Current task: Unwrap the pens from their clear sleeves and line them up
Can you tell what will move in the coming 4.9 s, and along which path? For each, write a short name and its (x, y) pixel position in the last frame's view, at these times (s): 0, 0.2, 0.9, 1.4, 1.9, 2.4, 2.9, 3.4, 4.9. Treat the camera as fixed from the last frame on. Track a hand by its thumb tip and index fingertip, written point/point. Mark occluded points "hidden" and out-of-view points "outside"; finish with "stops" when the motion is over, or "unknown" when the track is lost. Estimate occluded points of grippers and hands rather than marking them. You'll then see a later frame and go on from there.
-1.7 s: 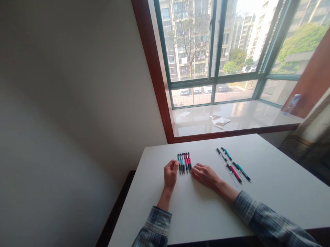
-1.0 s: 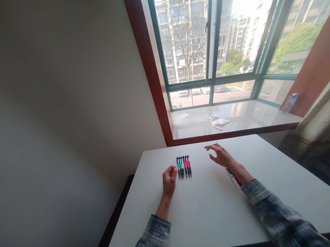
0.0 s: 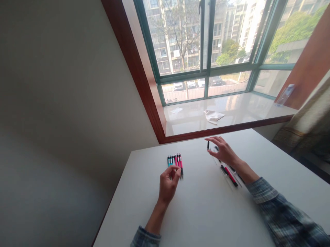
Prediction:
black pen grip tip: (208, 145) (194, 158) (195, 163) (195, 162) (194, 162) (193, 161) (193, 161) (193, 162) (195, 159)
left hand: (181, 169)/(181, 173) (190, 158)/(188, 155) (199, 162)/(197, 162) (197, 162)/(198, 160) (197, 161)/(197, 160) (196, 160)/(196, 159) (196, 160)/(196, 159) (197, 161)/(196, 160) (198, 160)/(196, 156)
right hand: (209, 150)/(204, 141) (197, 160)/(190, 150) (211, 144)/(210, 144) (211, 149)/(211, 148) (209, 145)/(208, 145) (200, 156)/(198, 156) (200, 156)/(198, 157) (199, 158)/(199, 159) (197, 164)/(199, 169)

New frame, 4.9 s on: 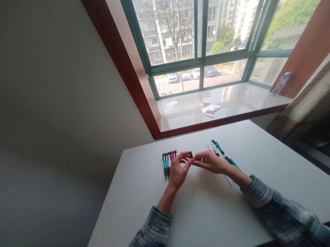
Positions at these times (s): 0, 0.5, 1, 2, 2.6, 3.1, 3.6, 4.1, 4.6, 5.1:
black pen grip tip: (191, 155) (187, 155) (187, 155) (185, 150) (185, 153) (187, 155) (192, 157) (192, 157) (180, 151) (172, 150)
white pen barrel with black clicker: (215, 151) (215, 151) (215, 151) (190, 161) (189, 165) (190, 166) (192, 166) (193, 163) (182, 160) (175, 159)
left hand: (193, 159)/(192, 153) (189, 159)/(188, 154) (190, 160)/(187, 154) (189, 154)/(187, 151) (189, 158)/(187, 153) (191, 159)/(191, 155) (194, 161)/(194, 157) (195, 160)/(195, 156) (183, 154)/(182, 151) (175, 153)/(175, 150)
right hand: (192, 163)/(195, 168) (215, 151)/(209, 137) (217, 158)/(206, 142) (194, 169)/(185, 147) (210, 146)/(209, 145) (207, 143)/(208, 142) (201, 148)/(197, 146) (198, 157)/(193, 150) (202, 145)/(197, 143) (194, 142)/(193, 145)

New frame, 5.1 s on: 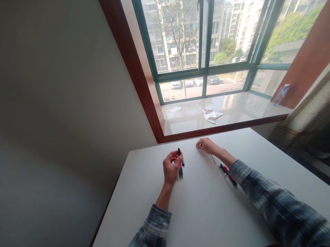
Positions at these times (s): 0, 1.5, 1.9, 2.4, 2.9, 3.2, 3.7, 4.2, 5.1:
black pen grip tip: (179, 152) (193, 156) (192, 156) (187, 156) (186, 155) (186, 156) (187, 155) (188, 156) (192, 156)
white pen barrel with black clicker: (183, 160) (194, 161) (192, 163) (188, 162) (187, 162) (188, 163) (188, 163) (189, 163) (193, 162)
left hand: (183, 155)/(182, 152) (195, 159)/(195, 156) (194, 159)/(195, 156) (190, 158)/(190, 156) (189, 158)/(189, 156) (189, 159)/(189, 157) (189, 158)/(189, 156) (190, 160)/(190, 157) (196, 158)/(195, 156)
right hand: (198, 146)/(197, 149) (197, 155)/(193, 148) (195, 157)/(190, 150) (209, 143)/(207, 143) (212, 147)/(209, 148) (217, 149)/(213, 149) (214, 151)/(210, 150) (208, 144)/(207, 139) (196, 157)/(194, 153)

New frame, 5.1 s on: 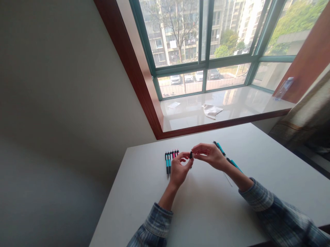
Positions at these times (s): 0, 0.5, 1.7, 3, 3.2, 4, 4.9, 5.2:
black pen grip tip: (191, 155) (189, 155) (192, 157) (193, 159) (196, 160) (198, 162) (208, 145) (205, 141)
white pen barrel with black clicker: (192, 162) (190, 163) (193, 163) (196, 170) (198, 174) (199, 176) (197, 172) (183, 161)
thin ink refill: (211, 154) (211, 153) (197, 147) (197, 154) (200, 156) (202, 156) (199, 157) (193, 154)
left hand: (194, 157)/(194, 155) (192, 158)/(192, 154) (196, 160)/(196, 157) (199, 164)/(197, 160) (202, 167)/(200, 163) (204, 168)/(202, 165) (200, 165)/(197, 163) (187, 159)/(188, 158)
right hand: (194, 157)/(192, 152) (212, 149)/(216, 151) (197, 154)/(196, 152) (204, 147)/(203, 145) (205, 146)/(203, 144) (203, 151)/(201, 146) (209, 144)/(207, 142) (208, 142)/(203, 140)

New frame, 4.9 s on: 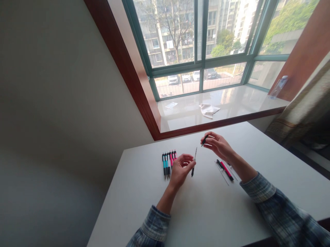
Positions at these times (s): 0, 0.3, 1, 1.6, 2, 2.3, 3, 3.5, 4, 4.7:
black pen grip tip: (204, 141) (201, 137) (197, 145) (193, 150) (193, 153) stops
white pen barrel with black clicker: (193, 169) (179, 159) (179, 157) (181, 158) stops
thin ink refill: (196, 153) (189, 151) (189, 151) hidden hidden hidden hidden hidden hidden hidden
left hand: (197, 162)/(194, 159) (184, 156)/(184, 155) (182, 155)/(184, 155) (185, 156)/(187, 156) (188, 158)/(190, 157) stops
right hand: (205, 139)/(204, 138) (205, 138)/(200, 136) (201, 145)/(200, 143) (197, 151)/(195, 149) (196, 150)/(197, 153) (196, 151)/(194, 146) (195, 153)/(196, 154) (194, 153)/(196, 153) (194, 154)/(195, 153) (194, 154)/(196, 156)

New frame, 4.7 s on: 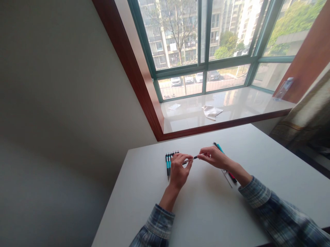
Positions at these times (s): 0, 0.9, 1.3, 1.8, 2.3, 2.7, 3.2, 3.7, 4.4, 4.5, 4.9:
black pen grip tip: (196, 157) (203, 170) (197, 171) (186, 177) (181, 180) (179, 180) (179, 179) (179, 179) (179, 179) (179, 179) hidden
white pen barrel with black clicker: (188, 161) (195, 169) (186, 172) (179, 175) (175, 176) (175, 175) (172, 172) stops
second black pen grip tip: (215, 144) (215, 144) (215, 144) (215, 144) (215, 144) (215, 144) (215, 144) (215, 144) (210, 144) (198, 156) (182, 175)
left hand: (192, 160)/(194, 159) (196, 166)/(198, 163) (160, 173)/(161, 167) (148, 177)/(151, 172) (150, 177)/(154, 172) (151, 177)/(155, 173) (154, 176)/(157, 173) (157, 172)/(160, 169) (160, 173)/(163, 170) (167, 174)/(169, 171) (176, 183)/(175, 177)
right hand: (197, 158)/(200, 159) (212, 178)/(206, 172) (205, 178)/(200, 171) (187, 186)/(186, 182) (183, 189)/(180, 189) (182, 188)/(179, 188) (206, 163)/(198, 154) (222, 153)/(210, 140) (211, 155)/(203, 141) (200, 170)/(189, 154) (178, 195)/(163, 181)

